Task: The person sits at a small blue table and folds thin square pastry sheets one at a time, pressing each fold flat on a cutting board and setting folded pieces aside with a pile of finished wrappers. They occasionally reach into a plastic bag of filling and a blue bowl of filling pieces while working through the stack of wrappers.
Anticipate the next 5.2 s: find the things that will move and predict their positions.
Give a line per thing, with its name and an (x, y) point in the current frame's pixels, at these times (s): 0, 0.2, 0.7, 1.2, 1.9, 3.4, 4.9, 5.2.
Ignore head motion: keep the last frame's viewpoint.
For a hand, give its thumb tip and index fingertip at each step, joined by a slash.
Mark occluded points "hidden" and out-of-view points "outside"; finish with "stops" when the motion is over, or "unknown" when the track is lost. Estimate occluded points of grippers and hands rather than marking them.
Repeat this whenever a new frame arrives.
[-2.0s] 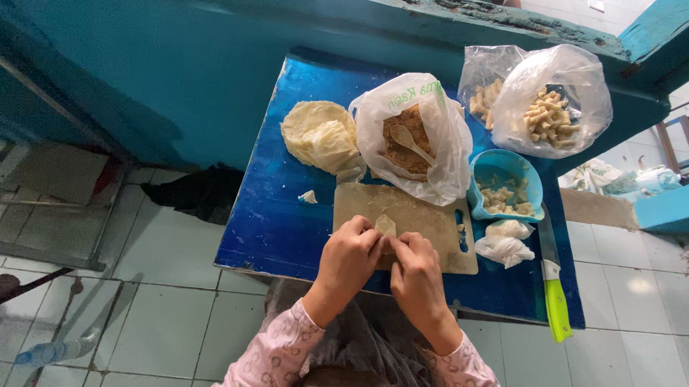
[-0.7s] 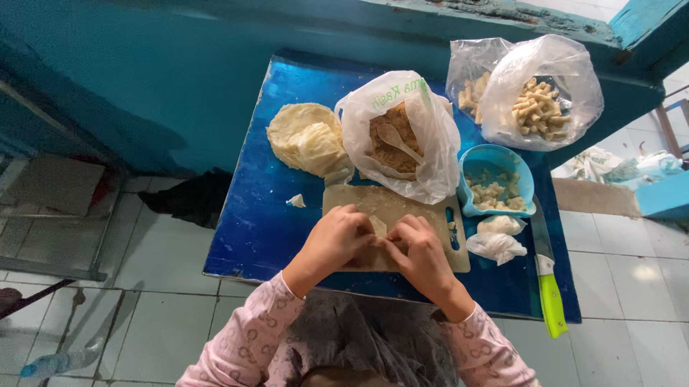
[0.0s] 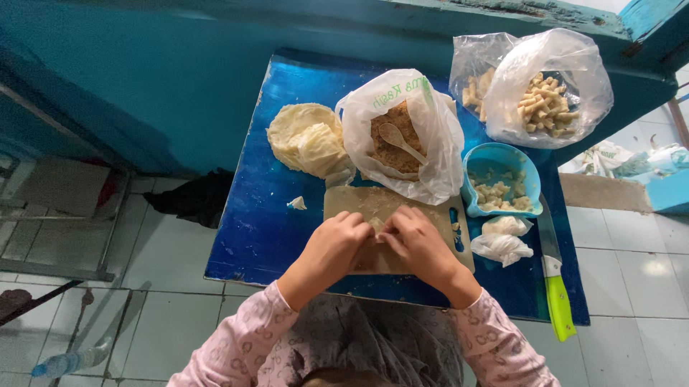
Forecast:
small rolled pastry wrapper: (376, 225) (377, 224) (375, 226) (374, 243) (373, 240) (379, 238) (365, 212) (364, 211)
left hand: (367, 243)/(366, 237) (372, 233)/(366, 230) (360, 248)/(367, 237) (362, 259)/(365, 250) (364, 254)/(366, 247) (362, 245)/(369, 236) (320, 211)/(313, 193) (320, 211)/(313, 193)
right hand: (382, 236)/(389, 233) (389, 246)/(386, 235) (384, 239)/(388, 234) (384, 262)/(379, 250) (378, 261)/(377, 249) (384, 246)/(380, 233) (374, 215)/(377, 213) (376, 216)/(377, 212)

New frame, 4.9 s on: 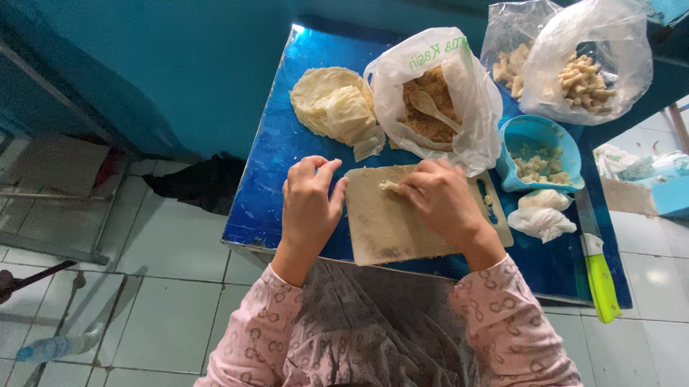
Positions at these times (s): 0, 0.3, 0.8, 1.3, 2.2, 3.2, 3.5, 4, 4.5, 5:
small rolled pastry wrapper: (391, 187) (390, 186) (390, 190) (377, 212) hidden hidden hidden hidden hidden hidden
wedge-shaped stack of pastry sheets: (347, 110) (347, 110) (347, 110) (347, 110) (347, 110) (359, 187) (364, 204) (319, 194) (305, 197) (305, 197)
thin pastry sheet: hidden hidden hidden hidden hidden hidden (387, 186) (372, 195) (377, 187) (377, 187)
thin pastry sheet: hidden hidden hidden hidden hidden hidden hidden hidden (389, 214) (412, 217)
left hand: (345, 182)/(338, 163) (345, 182)/(338, 162) (345, 187)/(340, 164) (343, 191)/(336, 169) (345, 175)/(334, 180) (333, 177)/(366, 164) (350, 194)/(355, 176) (317, 190)/(306, 161) (375, 222)/(388, 213) (392, 223)/(393, 219)
right hand: (401, 190)/(404, 188) (403, 191)/(404, 187) (403, 198)/(403, 192) (384, 218)/(388, 214) (424, 93)/(422, 93) (365, 206)/(370, 188) (407, 185)/(404, 184) (387, 217)/(384, 206) (421, 225)/(415, 204) (429, 219)/(428, 215)

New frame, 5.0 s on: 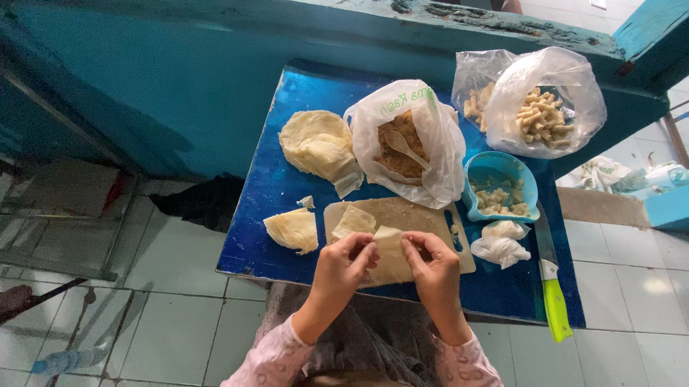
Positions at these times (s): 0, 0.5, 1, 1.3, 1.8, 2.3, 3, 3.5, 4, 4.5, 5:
thin pastry sheet: (353, 223) (353, 223) (353, 223) (353, 223) (353, 223) (350, 222) (347, 222) (372, 244) (355, 253) stops
thin pastry sheet: (388, 242) (392, 225) stops
thin pastry sheet: hidden hidden (356, 225) (363, 254) (373, 268) (358, 223) (355, 221) (353, 220) (353, 220) (354, 210) (360, 274)
left hand: (371, 246)/(374, 242) (323, 220)/(321, 212) (340, 230)/(356, 226) (355, 242)/(365, 233) (366, 271)/(365, 243) (349, 227)/(347, 202) (350, 225)/(347, 208) (365, 248)/(365, 250) (349, 259)/(338, 255) (350, 226)/(341, 204) (362, 267)/(358, 260)
right hand: (406, 242)/(405, 237) (397, 230)/(399, 218) (363, 238)/(363, 229) (388, 245)/(382, 234) (391, 271)/(391, 263) (368, 227)/(370, 223) (364, 219)/(366, 214) (382, 250)/(383, 219) (373, 237)/(373, 225) (363, 214)/(366, 209) (375, 265)/(371, 256)

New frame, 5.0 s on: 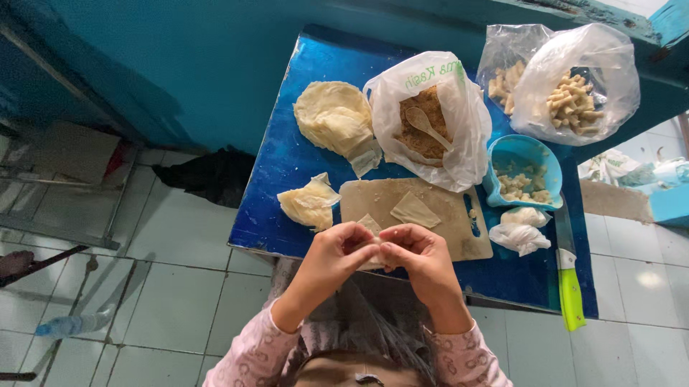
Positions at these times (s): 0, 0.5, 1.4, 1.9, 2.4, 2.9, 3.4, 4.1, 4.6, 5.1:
thin pastry sheet: (369, 226) (369, 226) (363, 234) (368, 236) (372, 230) (414, 197) hidden hidden hidden hidden
thin pastry sheet: (415, 211) (415, 211) (415, 211) (417, 207) (419, 204) (421, 201) (415, 200) (406, 199) stops
thin pastry sheet: (372, 256) (362, 171) (364, 159) stops
thin pastry sheet: hidden hidden hidden hidden hidden hidden hidden hidden (354, 210) (375, 226)
left hand: (375, 250)/(372, 242) (336, 230)/(339, 226) (352, 241)/(349, 229) (356, 239)/(345, 227) (365, 239)/(359, 235) (401, 197)/(400, 188) (352, 209)/(353, 192) (306, 205)/(304, 196) (347, 212)/(347, 196) (366, 226)/(363, 200)
right hand: (388, 247)/(384, 238) (368, 174)/(364, 165) (380, 242)/(385, 236) (387, 185)/(387, 171) (374, 233)/(383, 232) (417, 200)/(423, 194) (384, 202)/(380, 192) (341, 164)/(341, 158) (372, 203)/(367, 204) (393, 221)/(398, 218)

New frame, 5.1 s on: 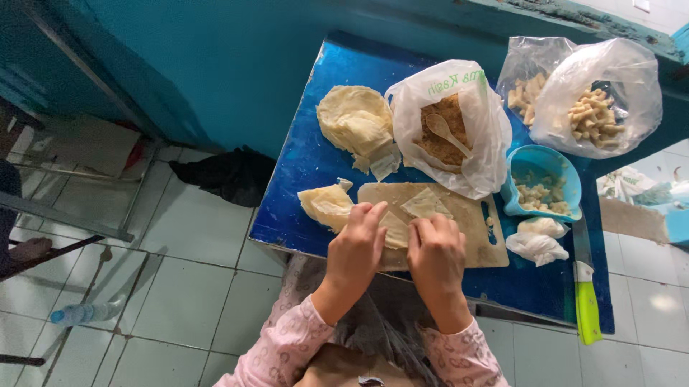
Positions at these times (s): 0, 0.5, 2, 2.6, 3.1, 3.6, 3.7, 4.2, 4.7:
thin pastry sheet: (394, 230) (397, 230) (397, 230) (397, 230) (389, 231) (457, 229) (457, 232) (461, 241) (461, 241)
thin pastry sheet: hidden hidden (341, 201) (386, 262) (341, 246) (395, 229) stops
left hand: (383, 230)/(381, 205) (304, 213)/(302, 209) (339, 208)/(340, 185) (371, 259)/(374, 253) (339, 242)/(338, 236) (387, 226)/(388, 214) (381, 227)/(383, 218) (329, 230)/(326, 219) (378, 269)/(389, 268)
right hand: (409, 227)/(414, 224) (333, 198)/(336, 196) (344, 205)/(344, 197) (402, 265)/(397, 263) (390, 248)/(393, 243) (460, 251)/(462, 241) (459, 242)/(463, 230) (351, 209)/(353, 208) (405, 272)/(404, 261)

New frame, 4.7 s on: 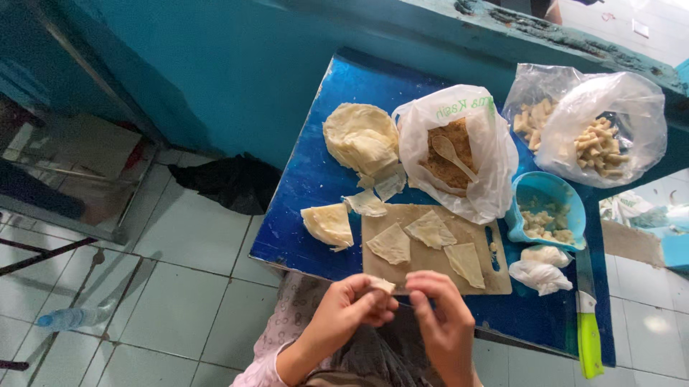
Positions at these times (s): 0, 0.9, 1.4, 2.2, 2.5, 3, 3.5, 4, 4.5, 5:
thin pastry sheet: (382, 286) (397, 247) (400, 254) (400, 254) (409, 255) (439, 270) (439, 270) (439, 270) hidden hidden
torn pastry sheet piece: (365, 203) (365, 203) (365, 203) (367, 263) (371, 252) (360, 236) (349, 220) stops
left hand: (380, 292)/(391, 290) (384, 250)/(381, 247) (328, 222)/(326, 218) (358, 262)/(365, 253) (360, 249)/(362, 242) (372, 237)/(373, 213) (394, 248)/(389, 242) (414, 249)/(416, 230) (416, 256)/(421, 234) (416, 249)/(424, 223)
right hand: (408, 297)/(407, 286) (408, 263)/(409, 255) (389, 235)/(388, 222) (421, 270)/(420, 258) (405, 276)/(402, 262) (503, 256)/(513, 239) (507, 246)/(515, 239) (505, 241)/(514, 230) (463, 236)/(449, 208) (465, 235)/(448, 205)

